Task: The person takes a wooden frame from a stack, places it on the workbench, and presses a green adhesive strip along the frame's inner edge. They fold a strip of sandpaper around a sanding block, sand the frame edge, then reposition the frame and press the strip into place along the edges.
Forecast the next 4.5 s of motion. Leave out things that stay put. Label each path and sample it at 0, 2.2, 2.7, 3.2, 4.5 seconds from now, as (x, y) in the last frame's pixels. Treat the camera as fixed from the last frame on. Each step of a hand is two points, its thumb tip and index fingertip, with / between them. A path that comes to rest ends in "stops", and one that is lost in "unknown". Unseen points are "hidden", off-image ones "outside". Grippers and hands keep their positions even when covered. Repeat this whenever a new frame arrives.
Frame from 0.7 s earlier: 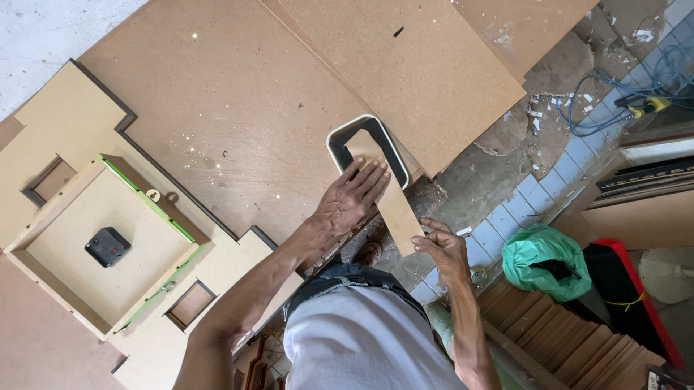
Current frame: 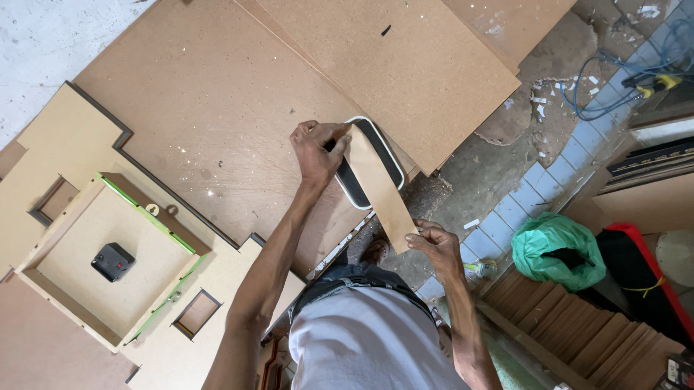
brown paper tape strip: (380, 190) (388, 188) (386, 164) (286, 309) (202, 268)
left hand: (352, 136)/(348, 123) (395, 143)/(354, 114) (377, 155)/(344, 112) (281, 319)/(276, 302) (168, 314)/(159, 317)
right hand: (409, 240)/(412, 243) (407, 192)/(408, 193) (411, 185)/(416, 177) (294, 305)/(293, 300) (240, 220)/(246, 213)

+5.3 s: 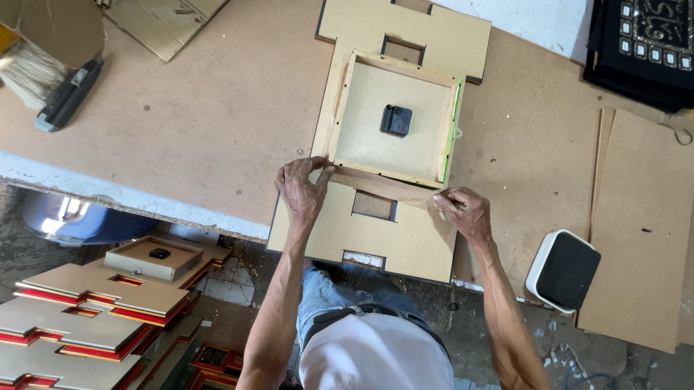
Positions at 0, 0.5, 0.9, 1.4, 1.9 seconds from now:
brown paper tape strip: (383, 186) (382, 192) (382, 192) (373, 188) (364, 183)
right hand: (437, 198)/(441, 197) (436, 201)/(442, 199) (437, 202)/(449, 200) (412, 194)/(429, 168) (386, 182)/(394, 167)

